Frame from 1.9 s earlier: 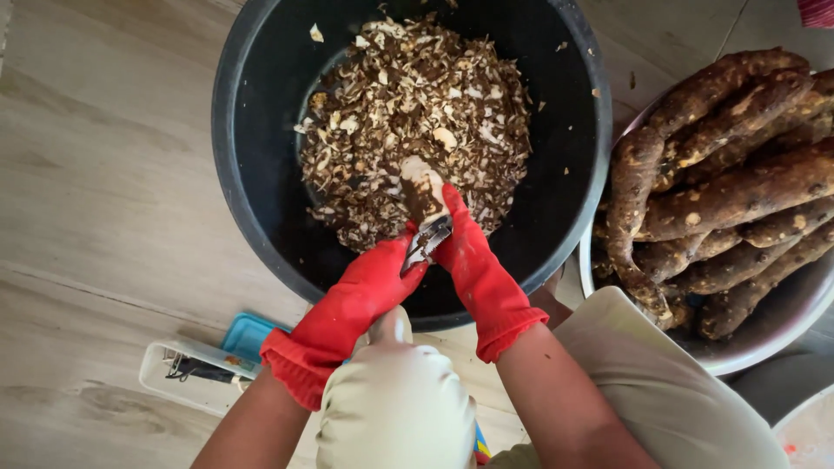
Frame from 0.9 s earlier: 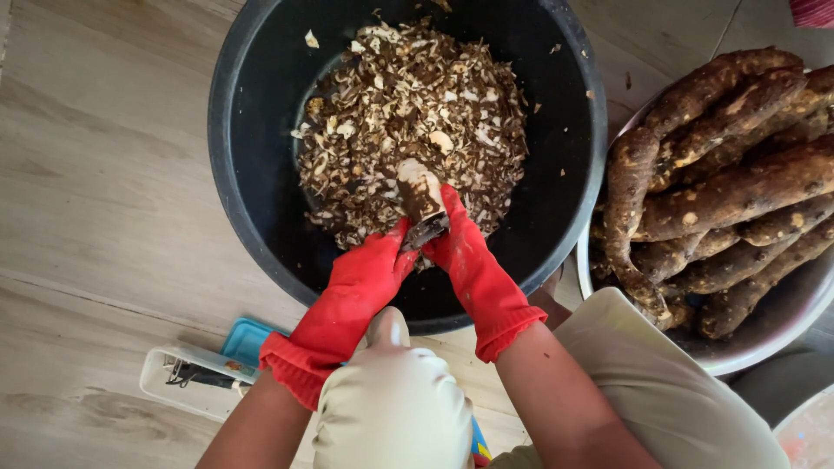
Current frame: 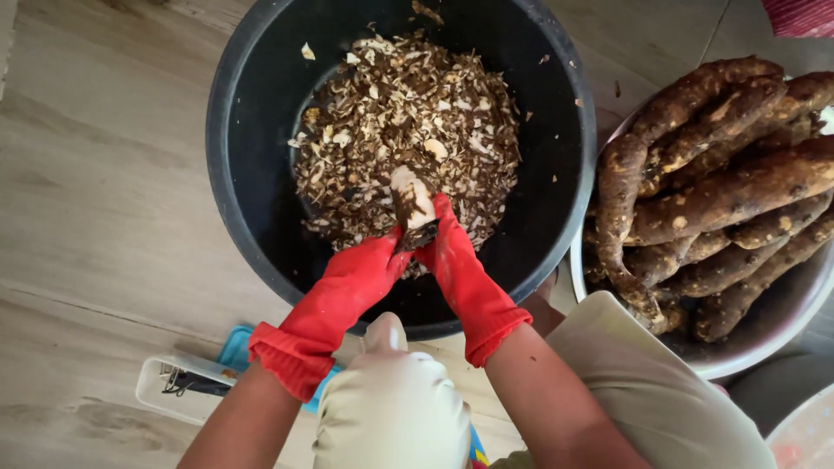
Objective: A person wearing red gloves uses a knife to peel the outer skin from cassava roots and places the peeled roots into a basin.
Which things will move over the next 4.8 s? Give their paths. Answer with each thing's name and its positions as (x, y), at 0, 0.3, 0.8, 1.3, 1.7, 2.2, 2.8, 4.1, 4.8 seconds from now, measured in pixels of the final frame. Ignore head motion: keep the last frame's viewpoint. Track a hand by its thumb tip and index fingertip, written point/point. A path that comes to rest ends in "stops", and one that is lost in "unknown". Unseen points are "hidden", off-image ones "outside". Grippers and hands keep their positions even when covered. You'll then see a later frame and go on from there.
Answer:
yellow-handled peeling knife: (409, 240) (409, 236) (411, 234) (412, 232) (412, 229) (397, 193) (403, 196) (406, 193) (403, 184)
left hand: (408, 253)/(402, 232) (409, 248)/(400, 231) (408, 245)/(402, 228) (412, 244)/(401, 222) (415, 239)/(406, 229) (401, 203)/(395, 206) (405, 204)/(399, 195) (410, 203)/(408, 206) (404, 194)/(398, 189)
right hand: (440, 188)/(416, 201) (439, 181)/(423, 210) (437, 187)/(421, 220) (441, 185)/(424, 210) (442, 188)/(421, 202) (439, 184)/(423, 202) (436, 187)/(425, 204) (454, 190)/(427, 206) (445, 186)/(434, 207)

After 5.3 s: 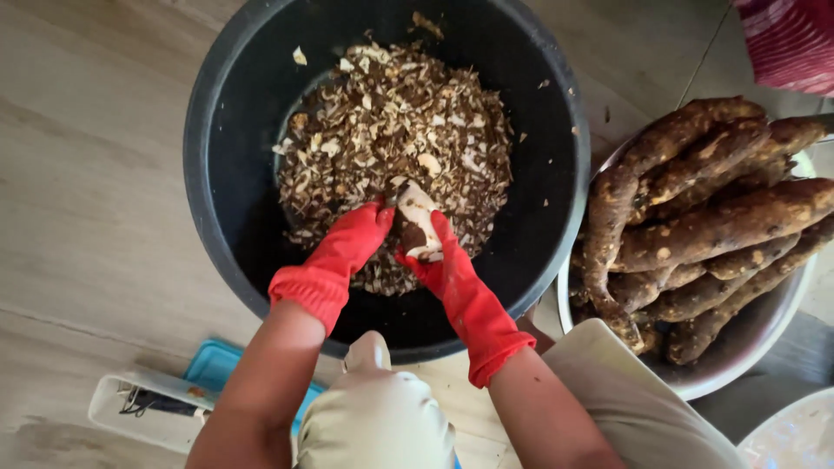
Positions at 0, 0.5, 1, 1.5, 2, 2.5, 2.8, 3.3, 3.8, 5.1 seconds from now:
yellow-handled peeling knife: (391, 197) (389, 194) (395, 196) (392, 192) (397, 195) (397, 189) (392, 187) (400, 225) (403, 234) (391, 190)
left hand: (392, 207)/(383, 205) (393, 200)/(382, 199) (396, 205)/(386, 204) (399, 196)/(389, 199) (399, 201)/(394, 198) (400, 194)/(390, 191) (396, 191)/(387, 188) (408, 230)/(397, 236) (407, 241)/(394, 235) (401, 194)/(386, 195)
right hand: (426, 213)/(410, 231) (426, 214)/(415, 226) (428, 216)/(417, 235) (427, 213)/(418, 239) (457, 217)/(430, 227) (461, 222)/(427, 233) (446, 223)/(435, 227) (434, 219)/(420, 234) (440, 218)/(426, 236) (428, 218)/(420, 233)

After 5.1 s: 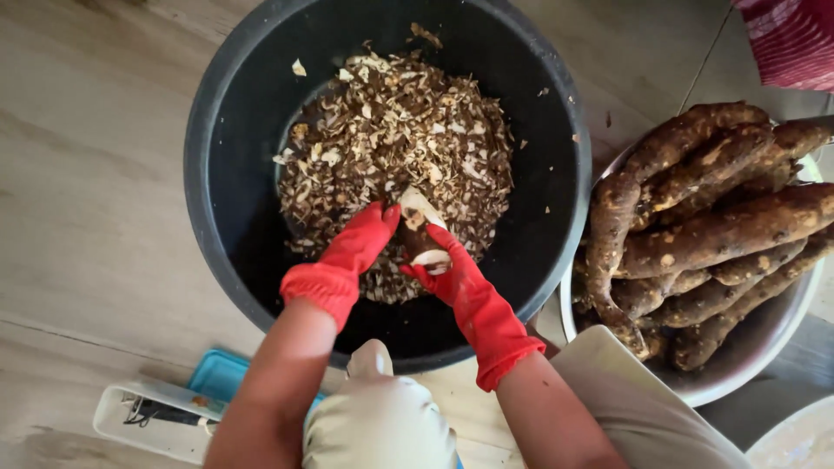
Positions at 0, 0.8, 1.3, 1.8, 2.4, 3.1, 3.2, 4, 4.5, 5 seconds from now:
short partly peeled cassava piece: (422, 231) (428, 232) (427, 235) (426, 231) (435, 228) (436, 241) stops
yellow-handled peeling knife: (390, 201) (406, 247) (403, 223) (390, 213) (410, 222) (413, 233) (411, 244) (411, 203) (410, 204) (414, 221)
left hand: (399, 204)/(385, 205) (414, 258)/(397, 242) (412, 228)/(400, 219) (396, 218)/(380, 217) (420, 231)/(406, 216) (419, 233)/(409, 232) (417, 252)/(407, 243) (421, 210)/(403, 203) (409, 210)/(402, 202) (414, 231)/(403, 206)
right hand: (426, 228)/(419, 243) (433, 226)/(429, 236) (432, 222)/(427, 247) (438, 221)/(425, 242) (446, 212)/(430, 232) (452, 223)/(432, 236) (454, 230)/(436, 240) stops

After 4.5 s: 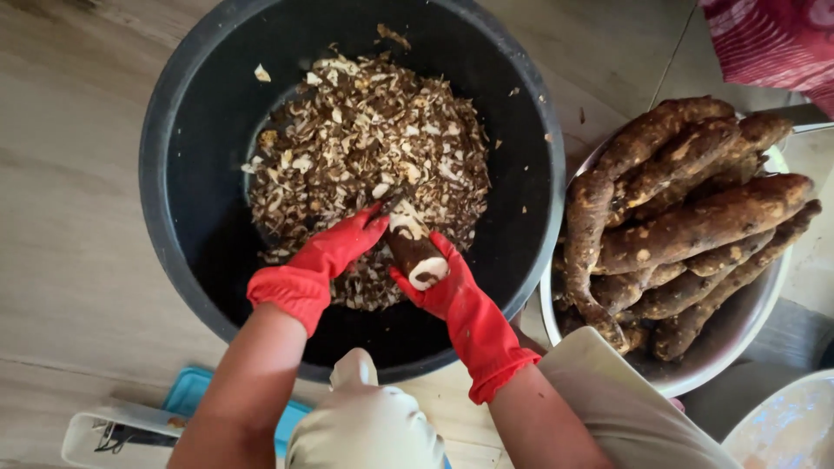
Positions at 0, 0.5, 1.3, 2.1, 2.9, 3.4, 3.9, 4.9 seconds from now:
yellow-handled peeling knife: (384, 208) (390, 225) (391, 211) (391, 250) (395, 246) (394, 202) (389, 261) (388, 201)
left hand: (384, 215)/(377, 206) (389, 236)/(378, 210) (395, 217)/(378, 201) (396, 262)/(383, 259) (395, 258)/(385, 240) (400, 208)/(383, 198) (393, 273)/(382, 253) (398, 205)/(387, 207)
right hand: (433, 235)/(412, 246) (430, 233)/(410, 244) (422, 234)/(405, 253) (432, 231)/(412, 254) (432, 234)/(410, 247) (402, 235)/(422, 220) (414, 249)/(411, 260) (432, 224)/(411, 247)

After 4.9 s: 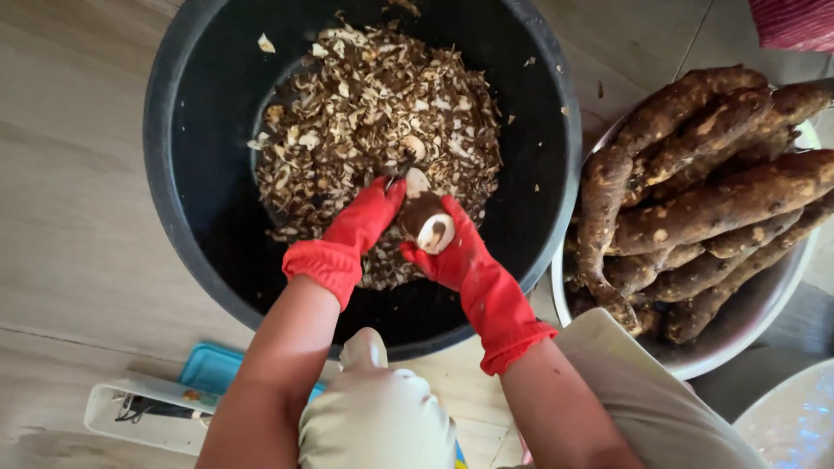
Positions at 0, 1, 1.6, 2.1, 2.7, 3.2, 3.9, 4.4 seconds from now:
yellow-handled peeling knife: (395, 177) (393, 233) (395, 221) (395, 225) (397, 211) (391, 188) (395, 215) (394, 200)
left hand: (406, 180)/(395, 183) (394, 245)/(389, 224) (397, 230)/(388, 214) (395, 235)/(387, 223) (409, 221)/(397, 215) (416, 188)/(400, 197) (399, 224)/(393, 209) (397, 208)/(390, 200)
right hand: (441, 201)/(419, 224) (416, 235)/(428, 213) (425, 227)/(428, 226) (432, 221)/(422, 233) (441, 217)/(421, 231) (449, 211)/(421, 226) (455, 216)/(419, 226) (460, 214)/(419, 225)

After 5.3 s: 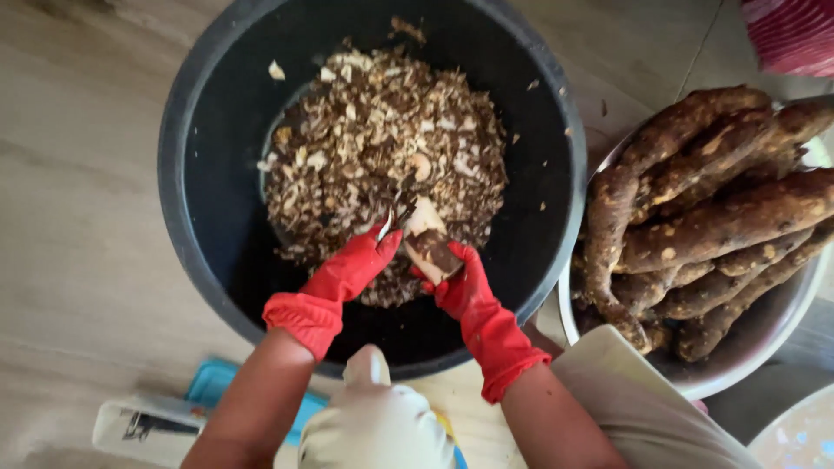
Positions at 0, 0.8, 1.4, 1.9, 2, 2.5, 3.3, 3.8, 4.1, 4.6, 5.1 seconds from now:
yellow-handled peeling knife: (391, 223) (388, 205) (399, 198) (370, 243) (362, 248) (404, 194) (396, 217) (366, 273) (369, 274) (375, 256) (395, 212)
left hand: (394, 228)/(389, 227) (401, 206)/(396, 209) (408, 201)/(395, 205) (401, 194)/(399, 201) (394, 191)/(396, 198) (405, 201)/(400, 193) (399, 228)/(394, 212) (398, 217)/(391, 213) (407, 217)/(395, 213) (391, 195)/(398, 203) (406, 216)/(390, 209)
right hand: (449, 236)/(423, 245) (455, 238)/(433, 252) (453, 237)/(435, 244) (455, 243)/(443, 250) (454, 243)/(442, 251) (442, 239)/(451, 242) (433, 250)/(449, 236) (445, 242)/(456, 238) (447, 243)/(457, 240) (451, 234)/(450, 243) (459, 235)/(444, 250)

